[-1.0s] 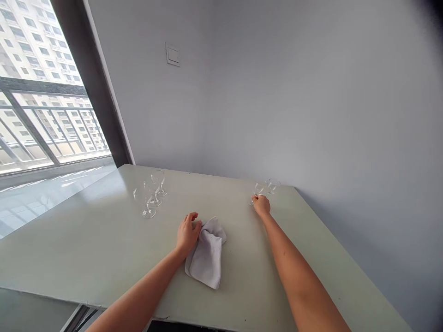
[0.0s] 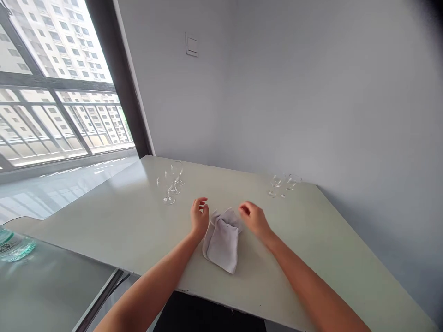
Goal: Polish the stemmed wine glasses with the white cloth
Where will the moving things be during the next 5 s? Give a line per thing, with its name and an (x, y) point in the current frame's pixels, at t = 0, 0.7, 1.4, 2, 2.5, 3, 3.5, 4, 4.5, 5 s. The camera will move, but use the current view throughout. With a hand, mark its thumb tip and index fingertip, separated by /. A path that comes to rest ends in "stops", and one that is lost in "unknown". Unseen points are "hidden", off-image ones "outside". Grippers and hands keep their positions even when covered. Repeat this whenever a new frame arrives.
white cloth: (223, 242) (221, 245) (247, 225) (222, 220) (236, 223) (248, 231) (246, 235) (250, 235) (238, 246) (258, 229)
stemmed wine glass: (164, 189) (164, 187) (212, 191) (219, 209) (232, 216) (242, 224) (240, 226) (239, 229) (238, 230) (244, 234)
left hand: (204, 206)/(206, 201) (173, 190)/(166, 187) (211, 199)/(212, 199) (216, 210)/(217, 210) (226, 216)/(229, 208) (237, 229)/(234, 229) (232, 224)/(230, 229) (228, 230)/(226, 236) (224, 225)/(221, 234) (231, 234)/(230, 237)
right hand: (243, 210)/(241, 209) (223, 228)/(221, 233) (259, 218)/(259, 224) (230, 215)/(226, 214) (238, 217)/(232, 221) (252, 224)/(247, 231) (248, 235)/(246, 240) (253, 243)/(256, 249) (233, 238)/(228, 222) (251, 207)/(245, 221)

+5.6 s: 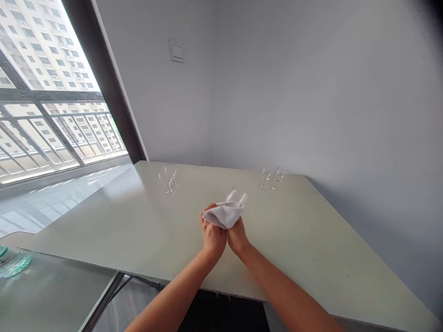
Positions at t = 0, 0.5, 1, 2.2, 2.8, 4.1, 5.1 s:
white cloth: (223, 215) (221, 234) hidden (234, 222) (235, 221) (235, 221) hidden
stemmed wine glass: (233, 204) (219, 207) (219, 207) (214, 198) (235, 193) (292, 181) (290, 182)
left hand: (221, 216)/(224, 212) (226, 207)/(220, 197) (213, 203)/(222, 198) (205, 188)/(208, 192) (248, 197)/(234, 182) (213, 208)/(215, 206) (174, 184)/(168, 181)
right hand: (222, 215)/(219, 212) (217, 232)/(218, 236) unknown

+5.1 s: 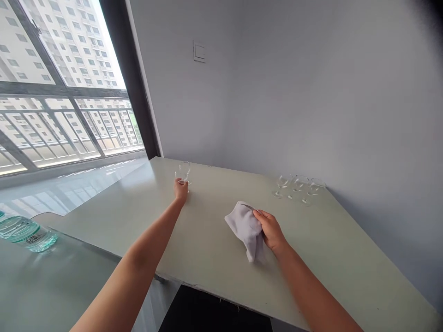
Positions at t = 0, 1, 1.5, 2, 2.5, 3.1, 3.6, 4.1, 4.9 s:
white cloth: hidden (236, 230) (243, 237) (247, 246) (247, 248) (259, 208) (250, 224) (246, 219) (235, 214)
stemmed wine glass: (180, 181) (241, 214) (245, 224) (252, 226) (254, 229) (240, 226) (252, 229) (259, 206) (231, 206)
left hand: (187, 182)/(182, 178) (234, 216)/(235, 202) (236, 226)/(234, 220) (236, 228)/(232, 227) (235, 230)/(233, 228) (227, 227)/(221, 233) (235, 228)/(238, 220) (243, 220)/(245, 205) unknown

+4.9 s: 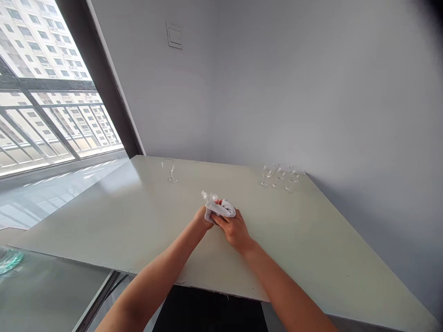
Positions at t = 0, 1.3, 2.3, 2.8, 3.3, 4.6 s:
white cloth: (220, 208) (210, 238) (210, 238) (210, 238) (210, 238) (227, 209)
stemmed wine glass: (211, 202) (226, 197) (312, 180) (306, 184) stops
stemmed wine glass: (169, 171) (169, 171) (169, 171) (169, 171) (169, 169) (221, 199)
right hand: (219, 223)/(212, 214) (231, 204)/(229, 205) (302, 190)/(302, 192) unknown

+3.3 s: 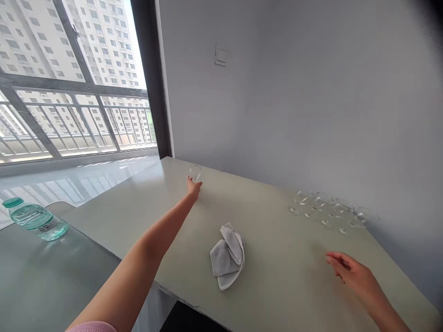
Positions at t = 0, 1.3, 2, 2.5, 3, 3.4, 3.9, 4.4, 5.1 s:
white cloth: (228, 256) (258, 234) (263, 263) (263, 268) (264, 268) (284, 240) (259, 248) (257, 237) (253, 260)
stemmed wine glass: (195, 175) (250, 221) (263, 244) (262, 246) (263, 247) (246, 238) (263, 260) (272, 232) (250, 229)
left hand: (202, 183)/(190, 175) (248, 229)/(242, 215) (252, 246)/(251, 232) (249, 247)/(245, 241) (245, 247)/(242, 246) (233, 241)/(230, 244) (242, 255)/(245, 252) (250, 242)/(254, 226) (255, 233)/(249, 222)
right hand: (327, 258)/(326, 258) (260, 233)/(256, 230) (266, 253)/(261, 253) (266, 250)/(261, 253) (265, 257)/(258, 254) (283, 248)/(274, 237) (263, 235)/(259, 248) (261, 243)/(252, 234) (264, 241)/(255, 242)

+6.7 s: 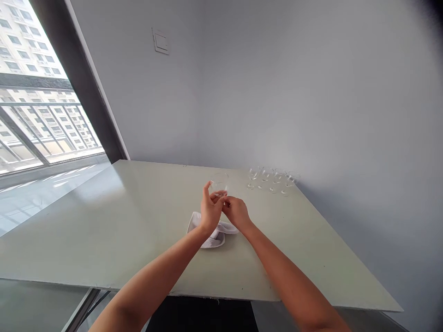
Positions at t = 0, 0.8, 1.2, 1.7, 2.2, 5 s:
white cloth: (211, 233) (211, 233) (211, 233) (211, 233) (211, 237) (104, 240)
stemmed wine glass: (219, 188) (258, 182) stops
left hand: (226, 197)/(213, 182) (209, 219)/(212, 212) (209, 219)/(212, 214) (211, 220)/(211, 217) (212, 204)/(205, 209) unknown
right hand: (220, 202)/(220, 208) (253, 191)/(252, 195) (252, 192)/(252, 195) (243, 206)/(241, 209) (215, 242)/(217, 239) (107, 259)/(99, 251)

